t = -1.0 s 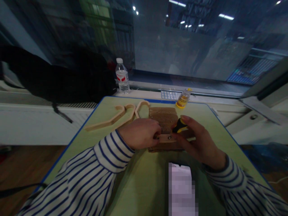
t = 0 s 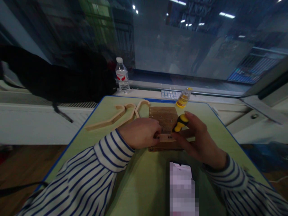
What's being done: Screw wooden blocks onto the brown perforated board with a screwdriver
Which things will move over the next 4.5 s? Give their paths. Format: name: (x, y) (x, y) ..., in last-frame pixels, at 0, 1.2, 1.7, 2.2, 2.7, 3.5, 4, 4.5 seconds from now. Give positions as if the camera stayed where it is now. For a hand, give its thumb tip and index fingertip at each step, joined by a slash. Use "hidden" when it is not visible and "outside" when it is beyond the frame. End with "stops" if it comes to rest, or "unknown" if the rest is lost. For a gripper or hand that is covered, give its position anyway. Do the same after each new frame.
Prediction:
left hand: (157, 139)/(154, 141) (157, 139)/(155, 140) (156, 139)/(155, 141) (156, 139)/(154, 141) (157, 139)/(155, 140) (174, 136)/(171, 132) (175, 134)/(170, 136) unknown
right hand: (177, 137)/(186, 115) (176, 135)/(184, 118) (177, 135)/(182, 117) (178, 134)/(181, 117) (177, 134)/(181, 116) (175, 133)/(179, 115) (178, 132)/(177, 114) (175, 128)/(165, 115)

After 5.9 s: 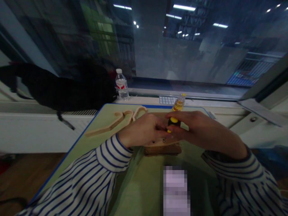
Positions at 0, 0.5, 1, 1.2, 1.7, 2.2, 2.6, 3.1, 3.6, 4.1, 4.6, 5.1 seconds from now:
yellow and black screwdriver: (173, 124) (174, 123) (174, 123) (172, 125) (173, 126) (173, 126) (170, 127) stops
left hand: (170, 135)/(169, 137) (170, 136)/(169, 138) (170, 136)/(170, 138) (162, 145)/(161, 139) (153, 144)/(153, 145) stops
right hand: (168, 128)/(165, 126) (167, 127)/(166, 124) (170, 130)/(165, 123) (172, 129)/(164, 121) (174, 129)/(167, 123) (175, 129)/(167, 122) (170, 131)/(162, 123) (167, 134)/(158, 123) (167, 136)/(156, 122) (168, 134)/(158, 122) (168, 135)/(158, 123) (167, 135)/(159, 125)

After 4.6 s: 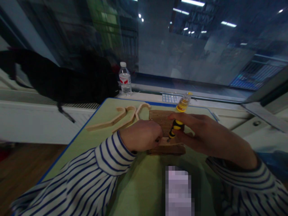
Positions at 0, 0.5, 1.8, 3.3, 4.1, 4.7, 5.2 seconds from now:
left hand: (156, 141)/(155, 145) (156, 141)/(155, 145) (159, 140)/(157, 143) (159, 140)/(158, 146) (173, 133)/(170, 135) (174, 134)/(172, 139) (174, 134)/(171, 138)
right hand: (175, 134)/(165, 121) (175, 135)/(166, 123) (169, 132)/(166, 126) (170, 135)/(167, 129) (174, 130)/(165, 115) (173, 129)/(165, 121) (173, 129)/(166, 118)

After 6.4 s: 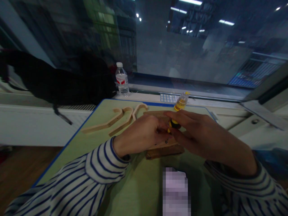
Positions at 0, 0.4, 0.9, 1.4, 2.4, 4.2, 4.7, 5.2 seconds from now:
yellow and black screwdriver: (174, 124) (172, 127) (172, 127) (171, 128) (165, 128) (162, 131) (163, 130) (163, 129)
brown perforated board: (164, 152) (164, 152) (164, 152) (162, 131) (160, 131) (162, 151) stops
left hand: (170, 136)/(171, 140) (167, 136)/(167, 142) (169, 141)/(167, 142) (153, 143)/(152, 146) (151, 143)/(153, 144) unknown
right hand: (171, 133)/(163, 120) (167, 132)/(159, 120) (168, 131)/(163, 121) (169, 131)/(163, 120) (165, 135)/(157, 121) (162, 139)/(150, 123) (164, 138)/(150, 124) (165, 139)/(151, 124)

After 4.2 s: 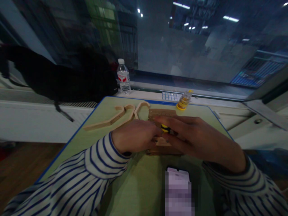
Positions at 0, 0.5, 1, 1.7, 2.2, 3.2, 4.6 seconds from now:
yellow and black screwdriver: (166, 129) (167, 128) (168, 127) (170, 123) (171, 125) stops
right hand: (166, 138)/(153, 121) (168, 137)/(154, 122) (169, 138)/(155, 122) (173, 134)/(160, 116) (174, 134)/(162, 121) (173, 135)/(163, 121) (172, 134)/(164, 123)

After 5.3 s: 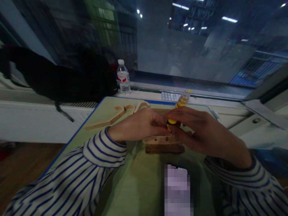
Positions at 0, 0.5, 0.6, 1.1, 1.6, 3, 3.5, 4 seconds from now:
yellow and black screwdriver: (171, 124) (172, 124) (172, 124) (172, 123) (172, 124) (169, 129) stops
brown perforated board: (164, 148) (164, 148) (164, 148) (164, 148) (164, 148) (164, 148) (163, 131) (163, 132)
left hand: (170, 132)/(167, 135) (171, 132)/(167, 137) (171, 132)/(167, 136) (172, 132)/(167, 135) (170, 132)/(169, 135) (151, 142)/(152, 142) (165, 141)/(166, 139) (165, 141)/(164, 140)
right hand: (172, 131)/(162, 120) (171, 132)/(163, 120) (171, 131)/(163, 120) (172, 131)/(163, 118) (174, 130)/(162, 120) (173, 133)/(162, 127) (172, 133)/(161, 123) (170, 135)/(160, 124)

